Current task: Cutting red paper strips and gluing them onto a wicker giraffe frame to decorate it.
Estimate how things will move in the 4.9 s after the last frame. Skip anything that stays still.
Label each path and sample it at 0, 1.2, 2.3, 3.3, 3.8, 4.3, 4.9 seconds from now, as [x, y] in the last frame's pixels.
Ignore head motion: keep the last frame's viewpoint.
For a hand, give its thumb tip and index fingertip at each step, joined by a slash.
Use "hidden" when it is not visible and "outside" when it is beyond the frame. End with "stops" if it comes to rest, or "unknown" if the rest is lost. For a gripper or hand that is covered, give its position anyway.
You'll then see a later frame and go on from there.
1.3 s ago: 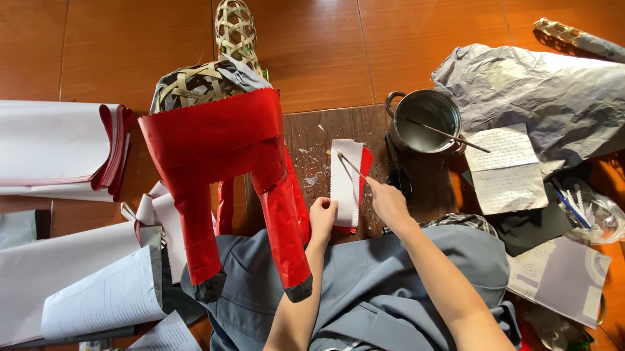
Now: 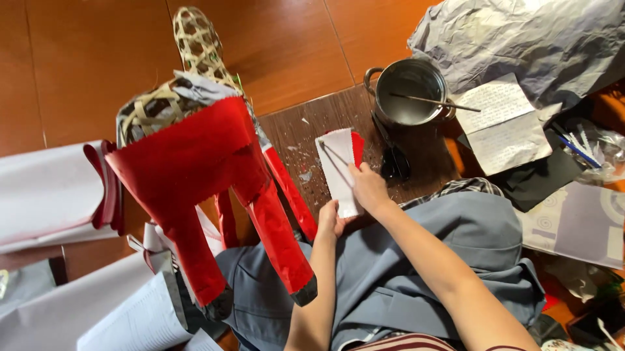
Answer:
wicker giraffe frame with red paper: [190, 151] [190, 151] [190, 151] [180, 164] [183, 164] [193, 163] [195, 160]
red paper strip with white back: [338, 172] [341, 173] [273, 209] [145, 137] [157, 141] [173, 139] [180, 136]
wooden glue stick: [339, 158] [393, 119] [422, 123] stops
left hand: [340, 197]/[339, 197] [342, 197]/[338, 198] [186, 299]/[187, 289] [52, 179]/[46, 146] [88, 183]/[88, 156] [139, 197]/[142, 182] [145, 196]/[157, 181]
right hand: [358, 179]/[350, 166] [400, 139]/[395, 130] [324, 177]/[318, 175] [214, 100]/[194, 90] [220, 122]/[192, 98] [198, 123]/[190, 98] [222, 129]/[212, 102]

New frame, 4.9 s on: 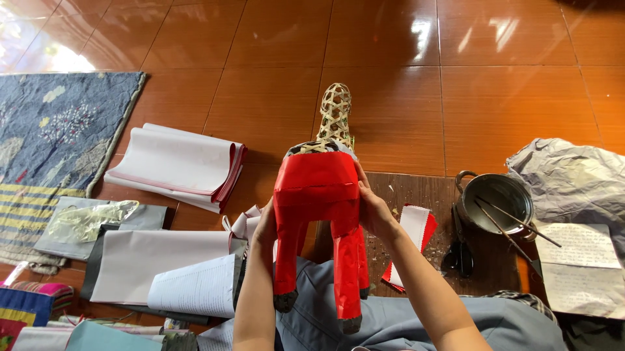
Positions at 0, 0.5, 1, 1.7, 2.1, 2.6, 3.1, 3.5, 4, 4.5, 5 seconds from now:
wicker giraffe frame with red paper: [316, 189] [319, 193] [325, 186] [343, 191] [332, 192] [329, 192] [325, 193] [325, 194] [340, 194] [324, 188] [321, 184]
red paper strip with white back: [316, 171] [320, 174] [327, 168] [343, 166] [332, 169] [325, 169] [320, 171] [320, 171] [342, 171] [326, 168] [325, 167]
wooden glue stick: [506, 235] [506, 235] [523, 240] [473, 229] [403, 224] [393, 211] [397, 220] [405, 206] [521, 230] [515, 232] [515, 232]
left hand: [269, 198]/[280, 191] [262, 195]/[277, 194] [261, 197]/[268, 188] [374, 181]/[383, 168] [380, 190]/[377, 169] [374, 192]/[376, 171] [370, 193]/[373, 171] [369, 195]/[373, 174] [324, 183]/[323, 157] [266, 183]/[272, 170] [273, 185]/[278, 168]
right hand: [359, 182]/[355, 162] [366, 181]/[356, 160] [477, 223]/[478, 213] [466, 246]/[457, 243] [415, 253]/[406, 236] [404, 240]/[395, 224] [401, 250]/[394, 230] [408, 232]/[401, 213] [527, 251]/[529, 243] [375, 173]/[378, 161] [362, 174]/[368, 157]

